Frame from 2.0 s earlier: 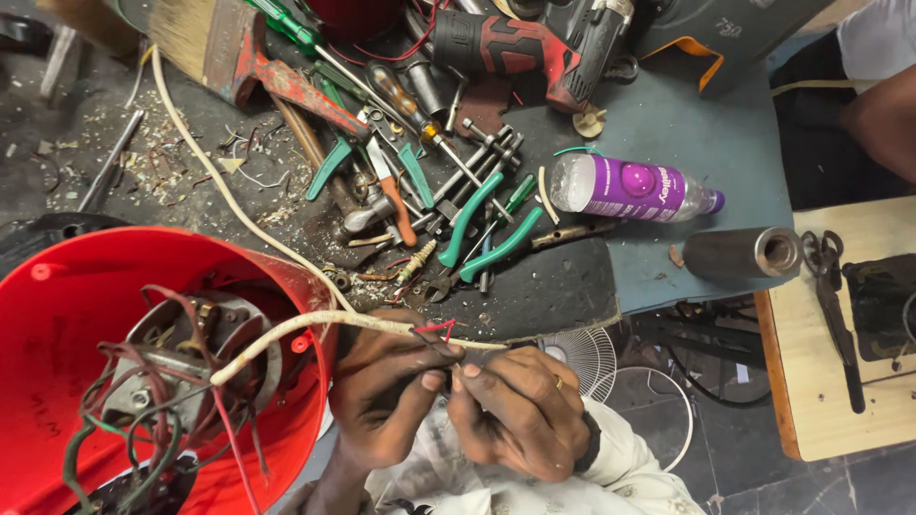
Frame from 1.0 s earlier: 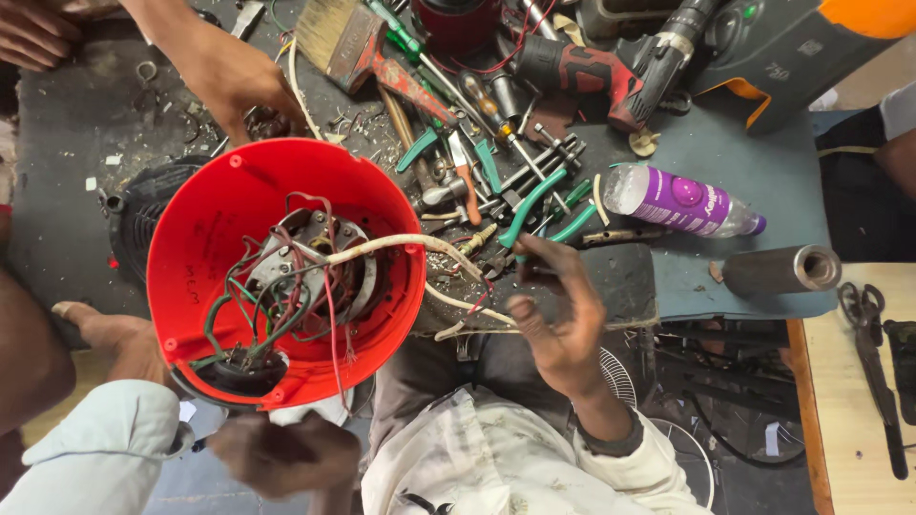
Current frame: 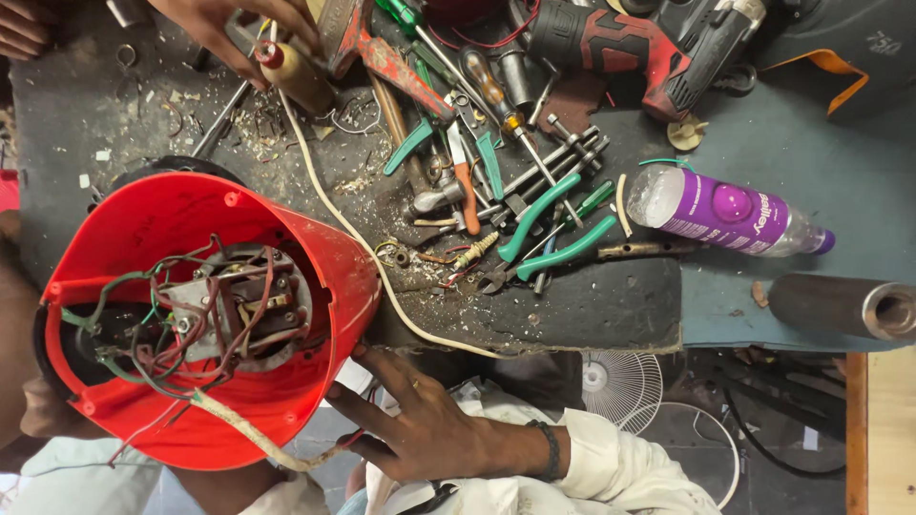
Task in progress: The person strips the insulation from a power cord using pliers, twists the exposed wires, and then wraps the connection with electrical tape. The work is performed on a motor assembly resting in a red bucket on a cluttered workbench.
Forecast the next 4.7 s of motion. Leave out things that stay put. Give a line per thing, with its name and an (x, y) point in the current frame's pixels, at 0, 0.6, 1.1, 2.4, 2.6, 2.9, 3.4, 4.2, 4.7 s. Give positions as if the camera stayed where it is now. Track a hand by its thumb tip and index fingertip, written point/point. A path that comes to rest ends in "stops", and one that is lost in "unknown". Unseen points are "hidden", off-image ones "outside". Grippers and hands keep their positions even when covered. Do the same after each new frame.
red bucket-shaped housing with motor: (212, 318) (220, 294) (252, 270) (246, 268) (242, 268) (248, 272) (258, 283) (257, 269) (239, 273)
white power cord: (265, 446) (299, 413) (278, 399) stops
plastic bottle with purple label: (727, 213) (727, 213) (727, 213) (659, 149) (662, 168) stops
red-handled paintbrush: (355, 31) (355, 31) (355, 31) (355, 31) (355, 31) (355, 31) outside (471, 138) (457, 165)
left hand: (114, 405)/(110, 376) (231, 377)/(215, 355) (347, 355)/(334, 331) (407, 370)/(399, 350) (402, 365)/(397, 349) (398, 351)/(387, 344) (408, 354)/(397, 341) (410, 346)/(401, 330) (409, 347)/(400, 330)
right hand: (344, 449)/(329, 387) (379, 425)/(371, 374) (466, 328)/(475, 294) (611, 187)/(633, 111) (542, 181)/(547, 118) (403, 108)/(425, 61) (536, 0)/(568, 33) (512, 247)/(543, 225) (627, 56)/(635, 35)

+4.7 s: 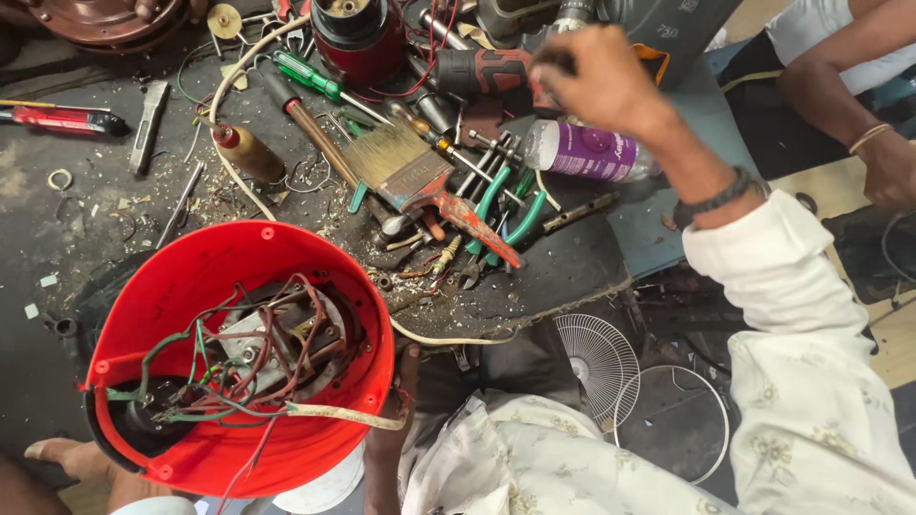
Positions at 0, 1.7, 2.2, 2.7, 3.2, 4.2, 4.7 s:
red bucket-shaped housing with motor: (240, 358) (325, 326) (272, 328) (208, 406) stops
round black vented cover: (103, 293) (103, 293) (103, 293) (132, 310) (93, 311) (77, 310) (77, 310)
roll of black electrical tape: hidden hidden hidden hidden (173, 382) (93, 434) (42, 467)
left hand: (419, 387)/(406, 373) (441, 380)/(427, 359) (366, 431)/(340, 397) (201, 388)/(128, 365) (100, 372)/(52, 362) (192, 360)/(167, 360) (76, 441)/(34, 431)
right hand: (534, 76)/(533, 62) (419, 8)/outside (334, 32)/(351, 3) (335, 385)/(303, 328) (332, 402)/(329, 364) (458, 346)/(454, 334) (534, 327)/(532, 308)

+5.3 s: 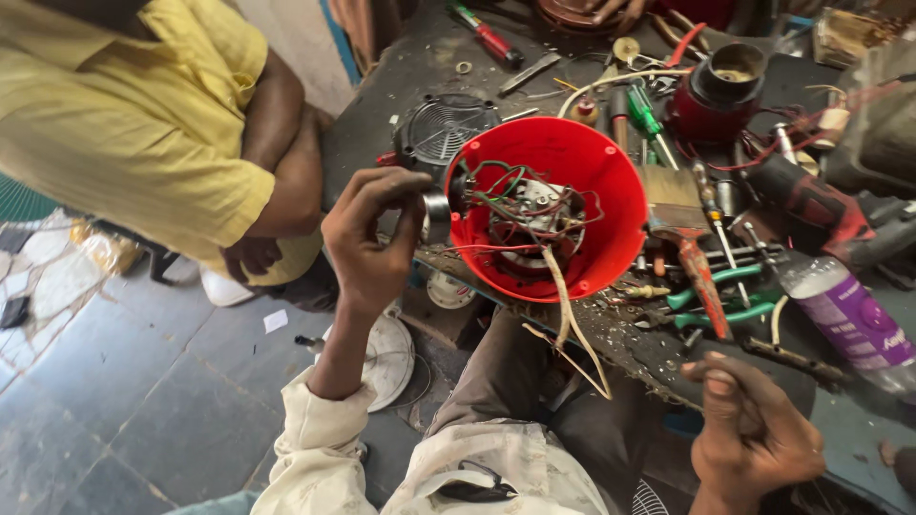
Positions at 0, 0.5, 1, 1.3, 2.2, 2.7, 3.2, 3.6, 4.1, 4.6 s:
roll of black electrical tape: (434, 215) (661, 248) (718, 277) (710, 309) (717, 311) (727, 332) (720, 340) (816, 320) (663, 348) (652, 338)
left hand: (418, 205)/(417, 180) (606, 231)/(646, 198) (676, 273)/(710, 226) (677, 303)/(704, 260) (694, 312)/(718, 267) (710, 327)/(728, 278) (713, 319)/(722, 300) (634, 221)/(646, 198) (522, 262)/(548, 217) (497, 253)/(544, 223)
right hand: (717, 370)/(722, 360) (648, 311)/(686, 290) (680, 310)/(716, 311) (681, 331)/(716, 338) (711, 351)/(743, 352) (694, 370)/(723, 375) (722, 360)/(734, 349) (791, 359)/(814, 344) (691, 377)/(671, 350) (670, 371)/(646, 345)

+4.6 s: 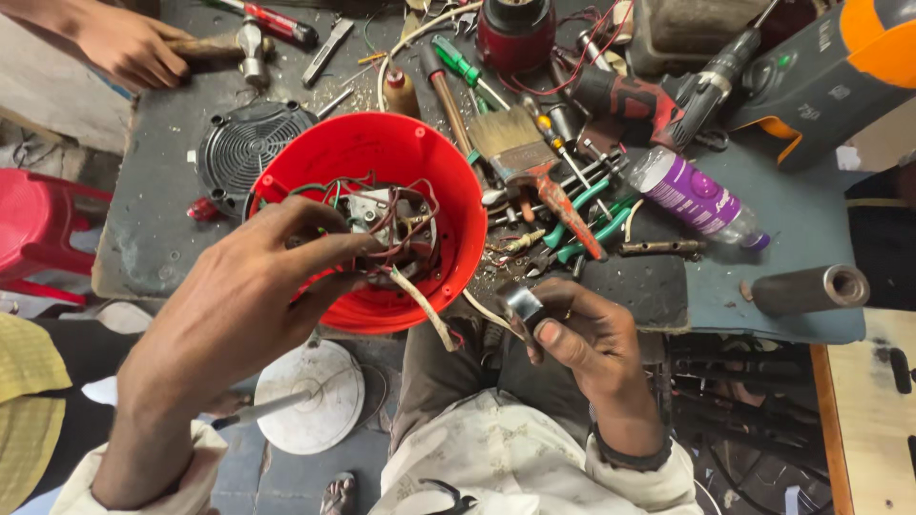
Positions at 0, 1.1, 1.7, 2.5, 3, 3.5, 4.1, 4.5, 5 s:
white power cord: (428, 310) (450, 253) (465, 119) (449, 50) (481, 99) (514, 150) (538, 144) (540, 155) (529, 159)
roll of black electrical tape: (521, 306) (510, 306) (621, 48) hidden hidden hidden hidden hidden hidden
left hand: (336, 290)/(370, 238) (324, 232)/(326, 210) (352, 203)/(373, 180) (348, 261)/(371, 201) (356, 162)/(370, 136) (504, 23)/(496, 37) (513, 27)/(527, 17) (493, 49)/(516, 47) (544, 104)/(554, 67)
right hand: (550, 328)/(526, 306) (495, 324)/(503, 302) (602, 68)/(622, 62) (566, 12)/(572, 14) unknown

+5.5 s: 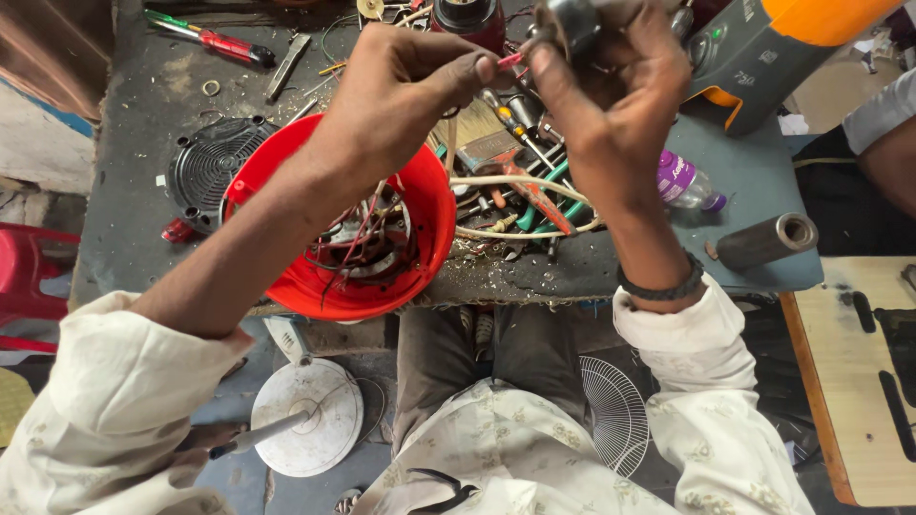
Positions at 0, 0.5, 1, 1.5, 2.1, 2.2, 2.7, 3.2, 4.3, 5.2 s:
white power cord: (452, 136) (455, 142) (457, 144) (507, 189) (493, 182) stops
roll of black electrical tape: (570, 24) (562, 24) (551, 28) (550, 40) (494, 64) (491, 69) (498, 109) (517, 65) (520, 71) (526, 137)
left hand: (488, 66)/(502, 69) (493, 76)/(499, 72) (504, 75)/(508, 71) (491, 79)/(493, 68) (479, 86)/(483, 36) (476, 79)/(482, 53) (466, 74)/(476, 66) (486, 82)/(492, 73) (505, 99)/(495, 91) (509, 101)/(493, 100)
right hand: (538, 54)/(561, 34) (541, 65)/(572, 33) (529, 65)/(553, 44) (529, 67)/(544, 41) (503, 91)/(493, 68) (501, 96)/(491, 74) (502, 109)/(494, 98) (550, 89)/outside (539, 98)/(579, 14) (566, 132)/(592, 65)

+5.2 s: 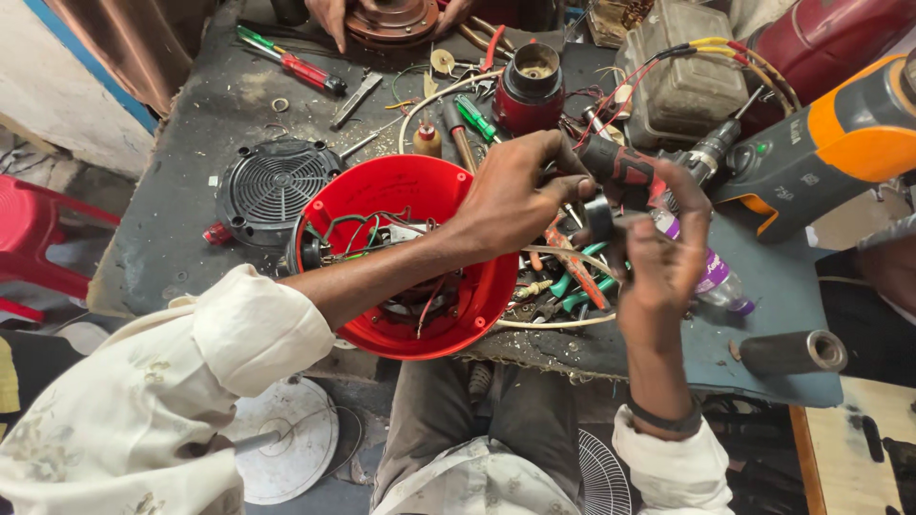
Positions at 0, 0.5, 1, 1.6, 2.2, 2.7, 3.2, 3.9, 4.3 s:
white power cord: (551, 250) (557, 251) (563, 256) (550, 255) (563, 252) (555, 252) (548, 254) (546, 254) (546, 331)
roll of black electrical tape: (598, 217) (626, 172) (613, 181) (621, 180) (616, 212) (620, 185) (608, 207) (629, 213) (630, 213)
left hand: (586, 183)/(569, 178) (594, 205)/(590, 191) (590, 203)/(581, 195) (588, 204)/(574, 193) (589, 190)/(578, 179) (598, 207)/(583, 183) (592, 192)/(574, 180) (610, 184)/(600, 177) (612, 175)/(606, 170)
right hand: (640, 221)/(669, 168) (649, 186)/(718, 125) (627, 208)/(695, 142) (602, 213)/(708, 137) (614, 251)/(696, 166) (603, 217)/(672, 162) (589, 194)/(587, 173) (613, 189)/(584, 194) (617, 177)/(591, 185)

